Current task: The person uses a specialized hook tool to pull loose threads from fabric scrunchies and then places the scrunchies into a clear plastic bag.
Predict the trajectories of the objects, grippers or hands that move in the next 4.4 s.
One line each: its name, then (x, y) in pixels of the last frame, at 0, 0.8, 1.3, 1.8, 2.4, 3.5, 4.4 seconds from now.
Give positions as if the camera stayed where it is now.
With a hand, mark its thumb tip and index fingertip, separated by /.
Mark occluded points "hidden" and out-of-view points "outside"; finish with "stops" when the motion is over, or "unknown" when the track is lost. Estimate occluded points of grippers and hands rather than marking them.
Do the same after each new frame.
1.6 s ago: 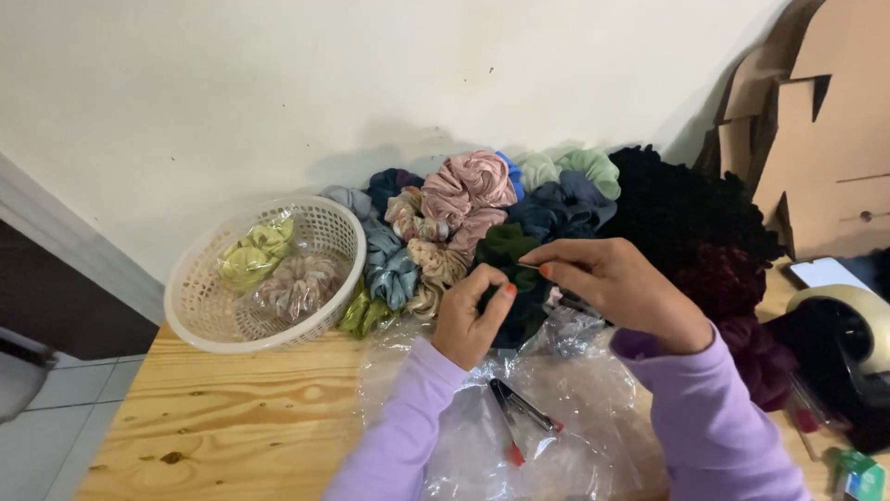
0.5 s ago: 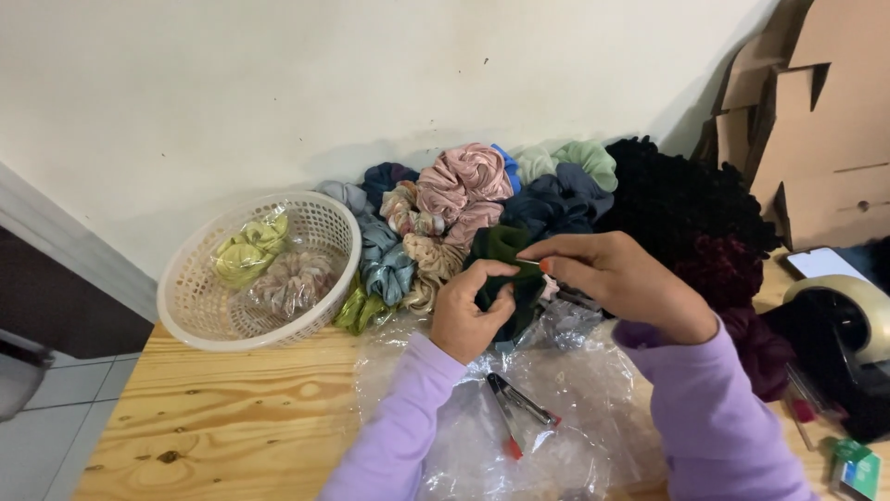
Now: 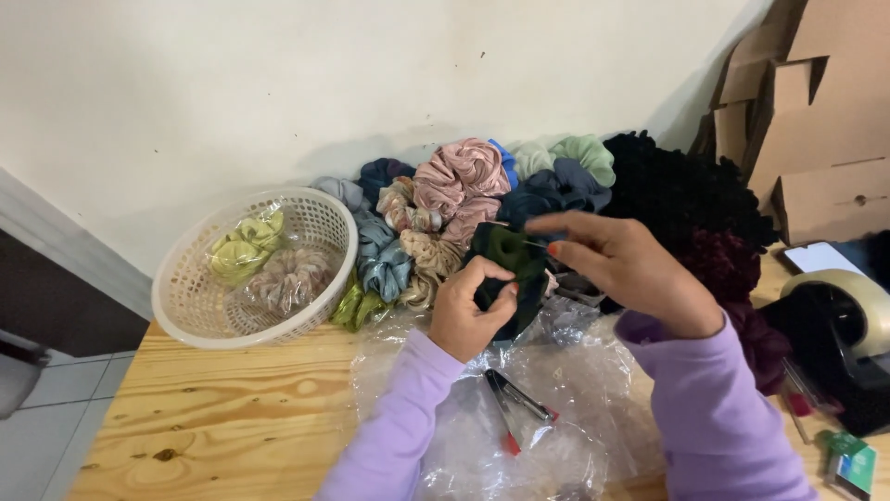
left hand: (511, 288)/(511, 281) (507, 286)/(520, 277) (508, 285)/(493, 282) (500, 283)/(493, 253) (502, 274)/(493, 290) (505, 282)/(509, 275) (507, 276)/(510, 239)
right hand: (557, 249)/(530, 227) (555, 264)/(529, 253) (567, 261)/(539, 256) (559, 263)/(530, 250) (553, 258)/(527, 249) (550, 257)/(523, 243) (554, 255)/(530, 246)

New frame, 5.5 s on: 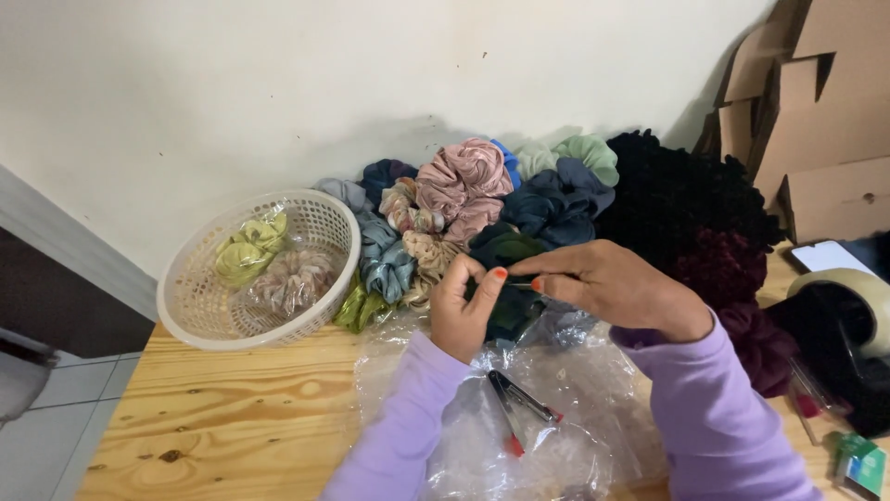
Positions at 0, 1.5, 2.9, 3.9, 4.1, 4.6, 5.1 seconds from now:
dark green and navy scrunchie: (510, 278) (509, 266) (501, 260) (504, 263) (506, 261) (492, 256) (501, 246)
thin metal hook tool: (528, 285) (548, 260) (537, 261) (532, 285) (536, 258) (538, 259) (529, 253)
left hand: (500, 270)/(485, 288) (510, 281)/(491, 282) (505, 282)/(504, 273) (509, 281)/(503, 252) (507, 284)/(503, 272) (494, 277)/(479, 278) (501, 263)/(480, 208)
right hand: (539, 282)/(508, 270) (563, 261)/(538, 230) (550, 263)/(524, 255) (543, 284)/(512, 269) (548, 269)/(521, 255) (555, 262)/(527, 241) (538, 253)/(512, 238)

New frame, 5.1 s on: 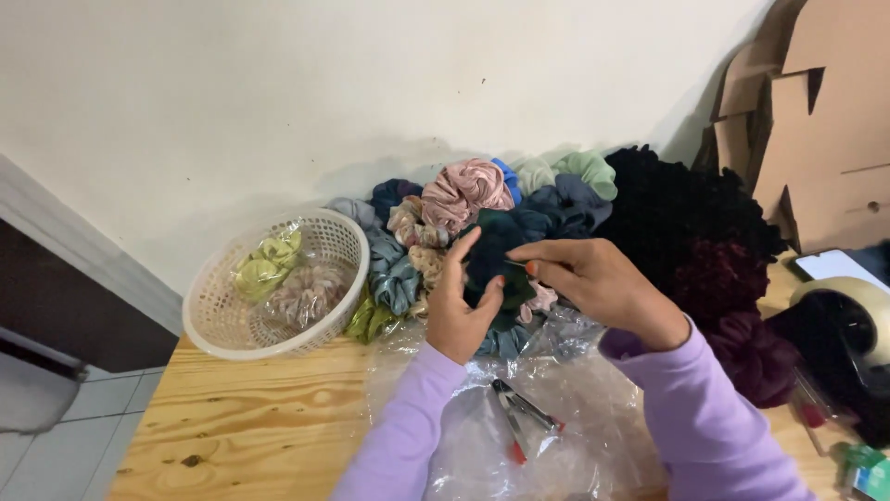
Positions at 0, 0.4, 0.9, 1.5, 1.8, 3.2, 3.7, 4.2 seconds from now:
dark green and navy scrunchie: (498, 259) (495, 262) (499, 266) (495, 268) (500, 269) stops
left hand: (498, 275)/(478, 223) (492, 293)/(492, 280) (501, 287)/(490, 288) (501, 290)/(478, 236) (503, 289)/(500, 267) (505, 289)/(484, 305) (504, 292)/(501, 271) (506, 286)/(499, 290)
right hand: (533, 265)/(509, 250) (547, 266)/(521, 255) (551, 259)/(524, 247) (533, 280)/(506, 272) (539, 271)/(515, 254) (541, 277)/(516, 262) (539, 281)/(514, 273) (544, 274)/(518, 262)

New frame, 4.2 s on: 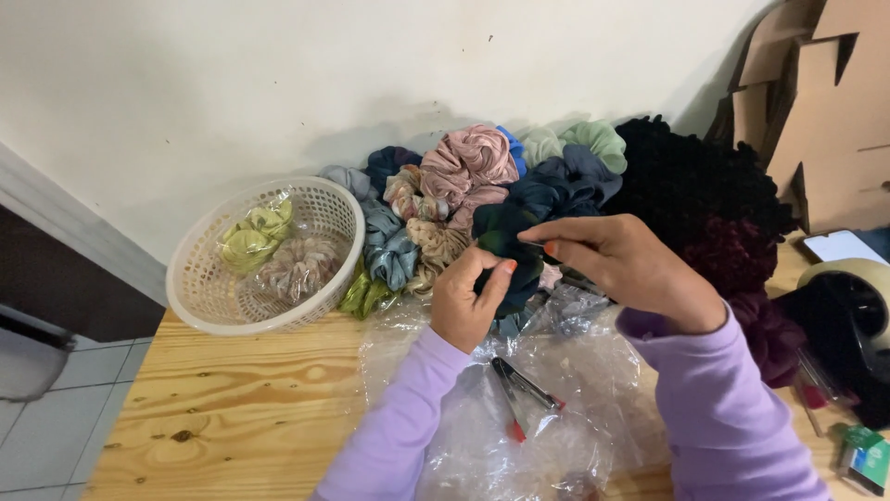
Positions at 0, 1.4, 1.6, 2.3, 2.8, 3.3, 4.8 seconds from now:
thin metal hook tool: (540, 245) (536, 246) (530, 268) (533, 253) (529, 258) (536, 246) (522, 265)
left hand: (511, 264)/(503, 268) (519, 272)/(507, 274) (515, 272)/(484, 223) (498, 271)/(477, 287) (494, 276)/(500, 269) (509, 281)/(498, 280) (504, 282)/(488, 241)
right hand: (554, 252)/(525, 238) (552, 257)/(524, 249) (544, 269)/(513, 260) (553, 253)/(524, 240) (545, 259)/(514, 253) (551, 253)/(526, 242) (537, 265)/(507, 263)

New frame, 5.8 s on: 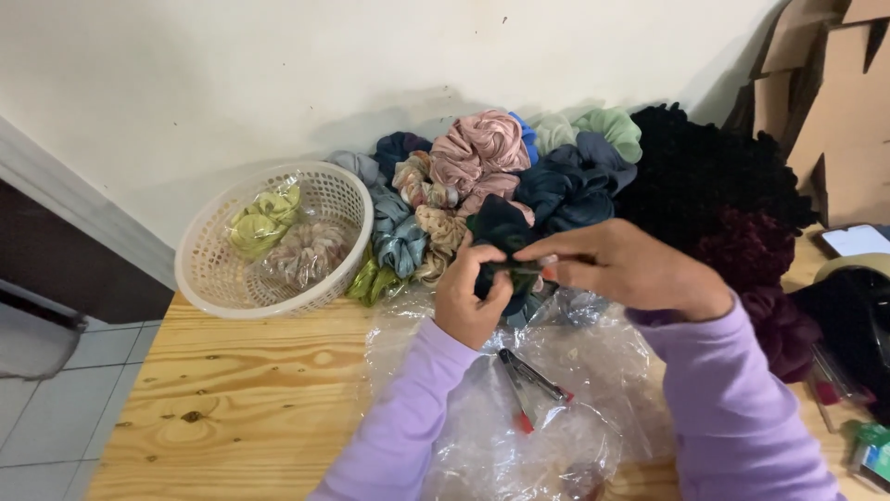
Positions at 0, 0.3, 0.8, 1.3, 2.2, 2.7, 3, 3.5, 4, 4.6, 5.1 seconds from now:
dark green and navy scrunchie: (503, 246) (506, 247) (509, 248) (501, 243) (505, 255) (511, 248) (510, 248) (521, 252) (519, 256) (501, 245) (499, 243)
thin metal hook tool: (535, 271) (537, 252) (540, 239) (539, 242) (535, 252) (540, 240) (545, 238) (556, 208) (543, 218) (524, 243) (535, 237)
left hand: (504, 268)/(503, 254) (515, 272)/(508, 272) (514, 272)/(502, 249) (511, 272)/(513, 250) (513, 274)/(486, 219) (518, 279)/(518, 264) (520, 279)/(520, 264) (530, 276)/(522, 270) (519, 272)/(511, 268) (491, 247)/(490, 251) (499, 252)/(469, 218)
right hand: (554, 275)/(516, 257) (546, 270)/(512, 255) (553, 254)/(525, 244) (552, 246)/(526, 236) (548, 257)/(523, 240) (553, 244)/(528, 233) (558, 244)/(534, 232) (549, 224)/(543, 218) (538, 234)/(536, 228) (530, 243)/(510, 231) (551, 245)/(521, 217)

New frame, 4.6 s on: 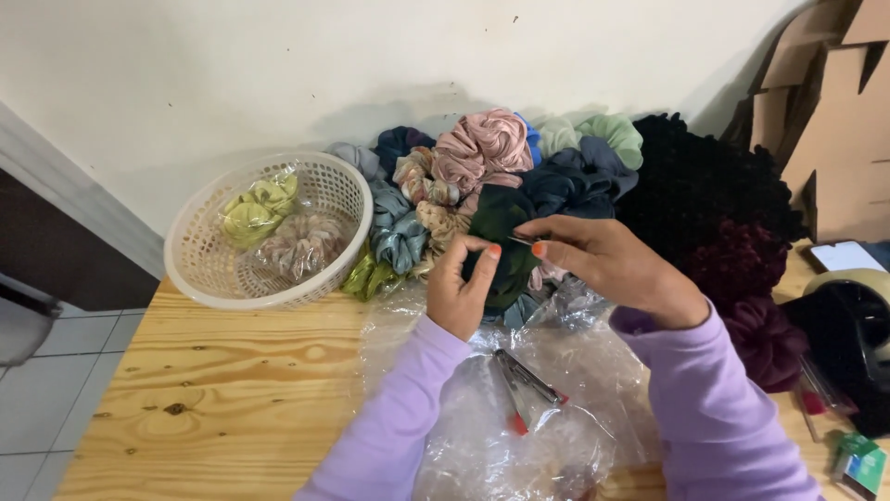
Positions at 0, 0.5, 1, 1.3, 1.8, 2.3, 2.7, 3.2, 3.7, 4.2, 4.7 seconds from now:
thin metal hook tool: (528, 244) (540, 238) (531, 273) (526, 263) (539, 241) (547, 232) (542, 231) (524, 279) (545, 258) (545, 248) (547, 247)
left hand: (493, 247)/(492, 251) (501, 251)/(473, 216) (484, 248)/(488, 253) (512, 260)/(490, 255) (506, 256)/(488, 221) (501, 266)/(508, 261) (503, 266)/(506, 262) (493, 249)/(473, 264) (497, 259)/(472, 248) (500, 271)/(514, 266) (506, 262)/(485, 261)
right hand: (536, 243)/(514, 231) (556, 247)/(527, 217) (543, 275)/(511, 246) (543, 270)/(511, 251) (551, 248)/(524, 229) (565, 239)/(540, 206) (560, 237)/(534, 203) (535, 280)/(503, 271) (560, 265)/(525, 252) (559, 253)/(533, 237) (563, 257)/(528, 232)

